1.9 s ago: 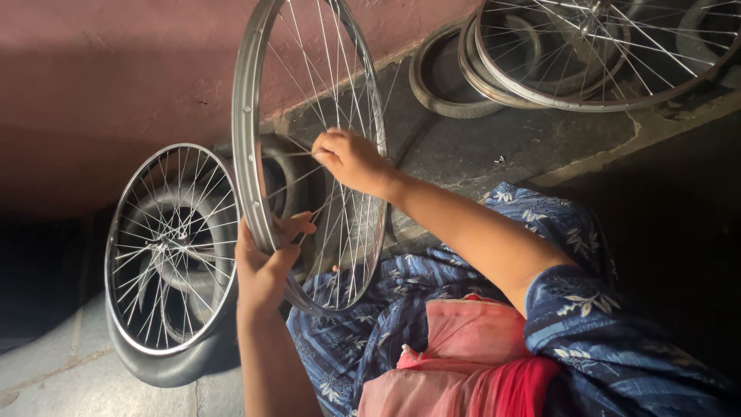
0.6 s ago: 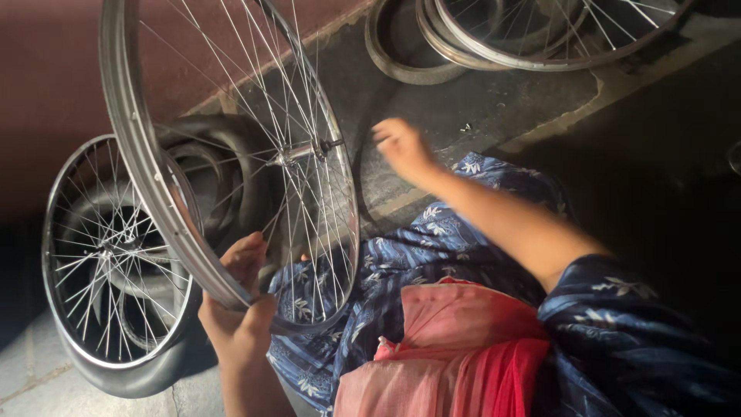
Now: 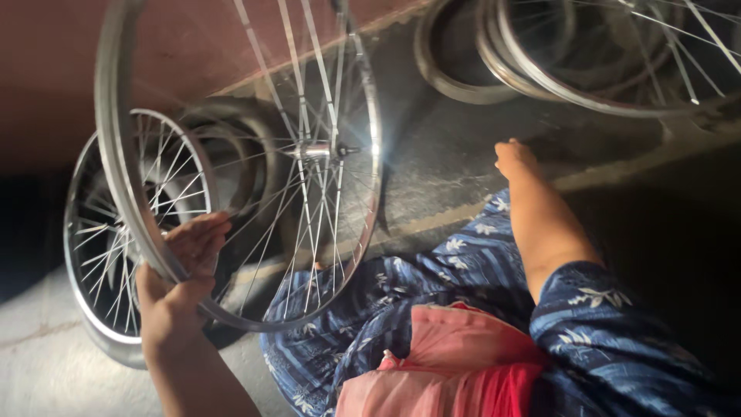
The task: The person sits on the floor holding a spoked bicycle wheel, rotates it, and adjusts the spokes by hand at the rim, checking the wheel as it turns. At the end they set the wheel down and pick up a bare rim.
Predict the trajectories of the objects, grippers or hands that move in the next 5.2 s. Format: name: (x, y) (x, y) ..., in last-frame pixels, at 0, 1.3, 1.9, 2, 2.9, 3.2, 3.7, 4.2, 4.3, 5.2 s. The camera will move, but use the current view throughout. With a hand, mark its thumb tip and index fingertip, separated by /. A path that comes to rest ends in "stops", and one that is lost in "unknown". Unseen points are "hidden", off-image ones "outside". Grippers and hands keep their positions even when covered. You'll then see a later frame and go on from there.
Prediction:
silver spoked bicycle wheel: (255, 145) (314, 143) (300, 168) (299, 171) (317, 157) (317, 165) (318, 165) (311, 166) (310, 164) (323, 159)
left hand: (206, 283)/(200, 222) (351, 259)/(333, 227) (354, 244)/(370, 235) (359, 232)/(370, 227) (388, 221)/(394, 214) (391, 210)/(395, 204) (392, 215)/(395, 201) (387, 222)/(393, 212) (388, 220)/(394, 209) (391, 218)/(399, 208)
right hand: (497, 157)/(501, 147) (433, 260)/(424, 249) (408, 320)/(407, 312) (409, 323)/(408, 314) (495, 245)/(489, 241) (431, 235)/(420, 231) (405, 239)/(399, 230) (401, 260)/(394, 255) (407, 256)/(396, 250) (435, 279)/(450, 258)

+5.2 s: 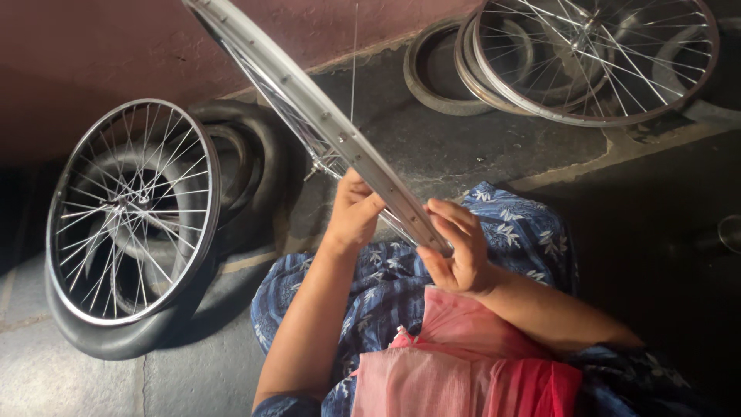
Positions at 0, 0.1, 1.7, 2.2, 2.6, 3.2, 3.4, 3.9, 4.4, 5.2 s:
silver spoked bicycle wheel: (326, 133) (323, 134) (288, 124) (296, 124) (300, 126) (312, 120) (312, 118) (302, 121) (305, 127) (293, 130)
left hand: (383, 192)/(389, 186) (380, 194)/(388, 189) (250, 215)/(220, 159) (248, 218)/(227, 169) (258, 217)/(235, 175) (275, 228)/(259, 190) (273, 230)/(256, 191) (274, 253)/(249, 217) (300, 240)/(251, 207) (269, 268)/(262, 237)
right hand: (421, 245)/(435, 216) (417, 253)/(442, 223) (368, 185)/(372, 153) (358, 98)/(355, 75) (300, 148)/(278, 122) (316, 130)/(327, 135) (316, 128)/(321, 128) (310, 128)/(303, 130) (301, 159)/(297, 161) (487, 152)/(486, 146)

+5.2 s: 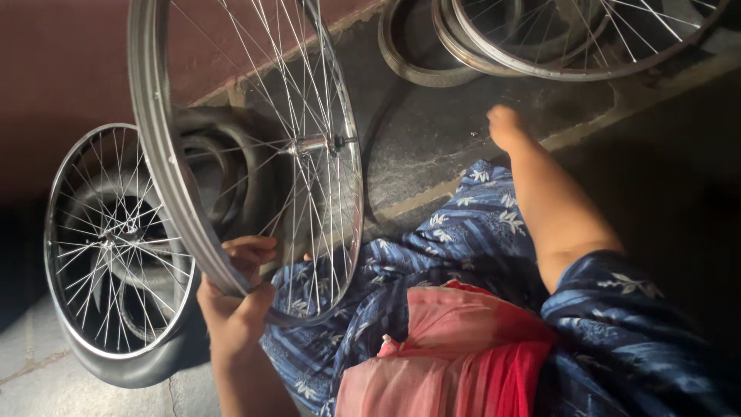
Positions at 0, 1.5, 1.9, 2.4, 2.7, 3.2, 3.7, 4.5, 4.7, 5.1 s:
silver spoked bicycle wheel: (264, 141) (295, 120) (304, 119) (303, 123) (314, 127) (301, 133) (300, 131) (301, 134) (303, 131) (307, 138)
left hand: (266, 291)/(252, 262) (389, 210)/(371, 184) (368, 193)/(375, 189) (369, 192)/(378, 189) (378, 180)/(385, 173) (375, 178)/(380, 166) (373, 175)/(381, 168) (372, 188)/(376, 176) (372, 179)/(381, 177) (365, 190)/(378, 182)
right hand: (483, 118)/(481, 110) (394, 287)/(390, 280) (413, 284)/(410, 279) (428, 281)/(427, 277) (457, 202)/(453, 198) (384, 196)/(374, 182) (385, 198)/(380, 190) (388, 220)/(378, 198) (393, 226)/(379, 198) (413, 263)/(421, 238)

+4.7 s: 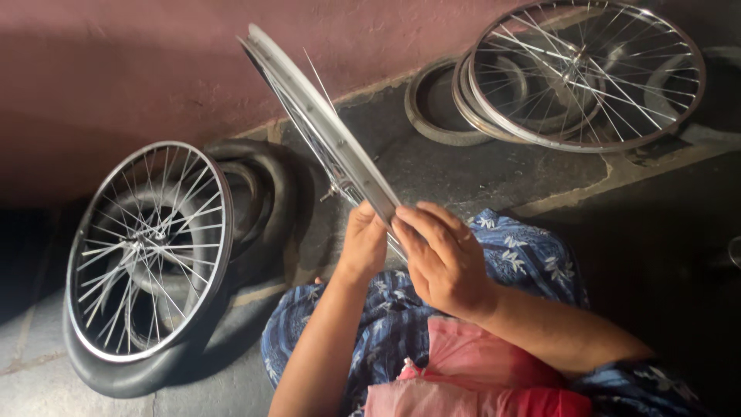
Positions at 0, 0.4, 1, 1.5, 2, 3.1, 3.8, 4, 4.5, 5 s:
silver spoked bicycle wheel: (338, 160) (339, 168) (336, 164) (340, 163) (321, 160) (313, 165) stops
left hand: (389, 211)/(397, 211) (384, 217)/(395, 213) (377, 217)/(394, 209) (380, 216)/(383, 197) (330, 213)/(339, 187) (267, 256)/(263, 224) (272, 261)/(264, 231) (271, 264)/(265, 231) (284, 286)/(271, 266) (318, 296)/(300, 270)
right hand: (408, 247)/(398, 219) (419, 294)/(430, 266) (415, 294)/(419, 276) (412, 294)/(414, 274) (376, 297)/(370, 265) (350, 129)/(353, 97) (310, 187)/(278, 172) (313, 176)/(304, 163) (303, 183)/(297, 182) (302, 171)/(300, 173)

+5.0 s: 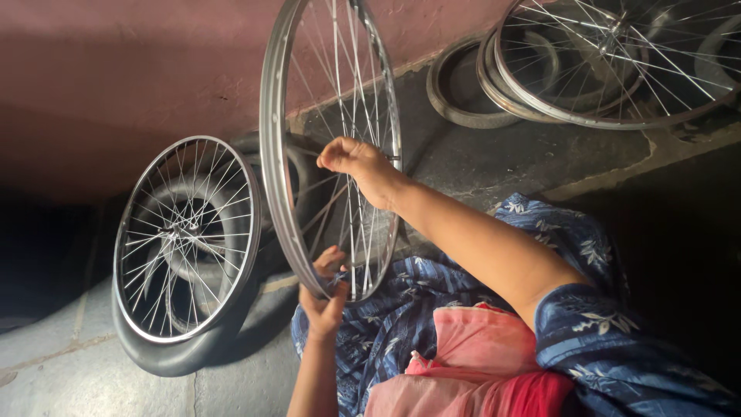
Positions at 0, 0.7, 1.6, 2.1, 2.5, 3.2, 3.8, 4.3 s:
silver spoked bicycle wheel: (333, 148) (314, 161) (296, 158) (329, 149) (361, 131) (347, 166) (396, 132) (385, 146)
left hand: (344, 282)/(326, 257) (307, 280)/(282, 230) (263, 278)/(247, 223) (314, 266)/(302, 240) (423, 217)/(407, 185) (429, 218)/(430, 215) (447, 219)/(452, 217) (438, 222)/(443, 223)
right hand: (325, 159)/(324, 161) (392, 185)/(389, 178) (506, 168)/(507, 172) (457, 177)/(456, 179) (425, 288)/(423, 279) (452, 298)/(451, 291) (461, 298)/(461, 291) (481, 230)/(484, 220)

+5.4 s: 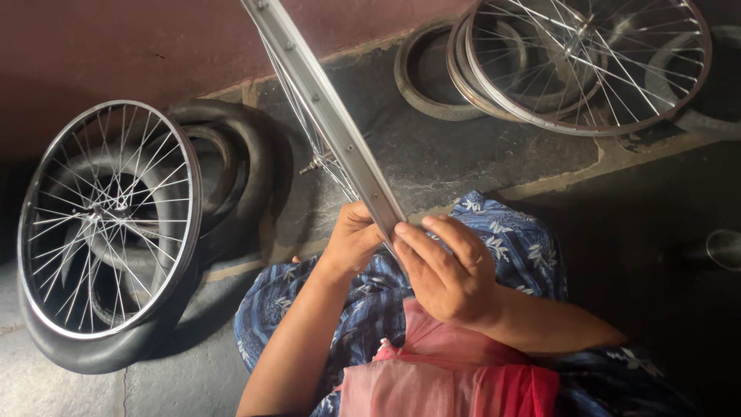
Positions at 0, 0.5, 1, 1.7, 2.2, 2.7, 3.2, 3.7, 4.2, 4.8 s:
silver spoked bicycle wheel: (336, 133) (324, 135) (332, 139) (325, 141) (324, 138) (318, 135) (254, 141) (282, 130) (293, 129) (299, 123)
left hand: (388, 226)/(398, 220) (388, 226)/(402, 220) (387, 224)/(399, 225) (384, 234)/(392, 222) (372, 228)/(401, 214) (363, 217)/(380, 215) (195, 190)/(146, 129) (178, 174)/(167, 103) (197, 175)/(187, 101) (233, 39)/(204, 6)
right hand: (397, 245)/(399, 237) (411, 257)/(401, 233) (407, 277)/(426, 232) (400, 282)/(425, 239) (400, 281)/(423, 240) (388, 277)/(409, 233) (355, 329)/(335, 303) (358, 170)/(346, 126) (347, 213)/(314, 205) (397, 231)/(392, 223)

